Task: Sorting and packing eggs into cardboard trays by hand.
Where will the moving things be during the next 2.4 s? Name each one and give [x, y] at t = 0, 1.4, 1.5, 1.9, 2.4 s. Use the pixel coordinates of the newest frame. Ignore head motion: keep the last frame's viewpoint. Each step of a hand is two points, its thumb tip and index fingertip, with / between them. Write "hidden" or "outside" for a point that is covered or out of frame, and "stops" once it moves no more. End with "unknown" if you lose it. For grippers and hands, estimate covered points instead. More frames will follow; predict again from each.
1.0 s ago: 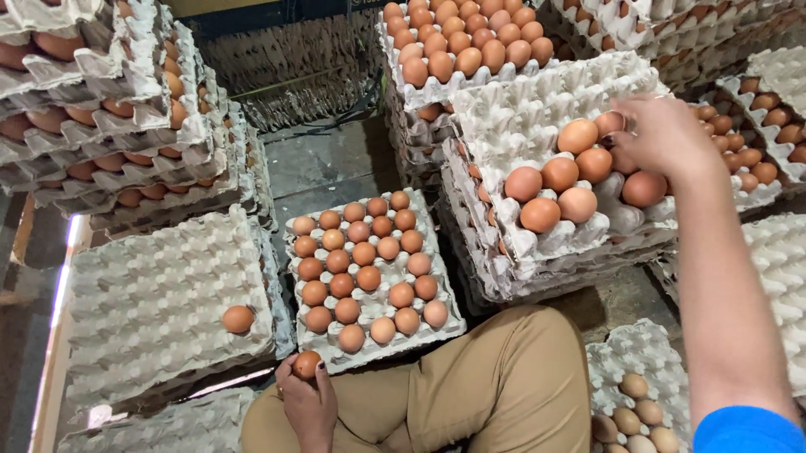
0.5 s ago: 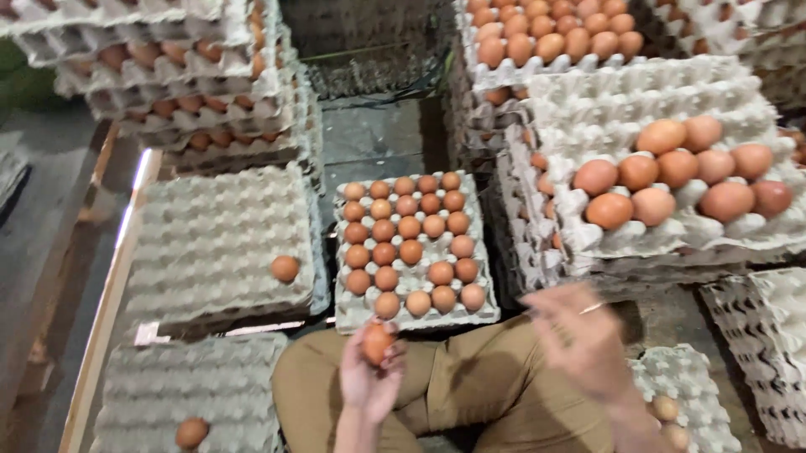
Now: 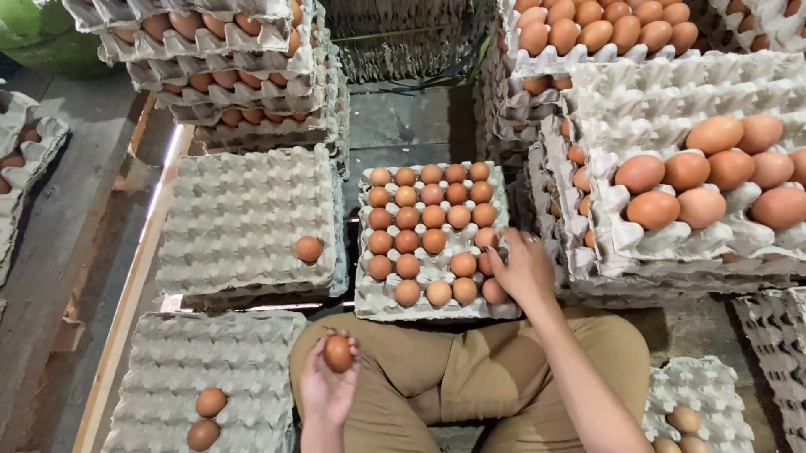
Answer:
brown egg: [433, 240] [641, 187] [692, 131] [674, 136] [668, 133]
right hand: [493, 252]/[501, 230] [646, 204]/[639, 166] [691, 158]/[701, 114] [672, 153]/[684, 120] [658, 148]/[676, 110]

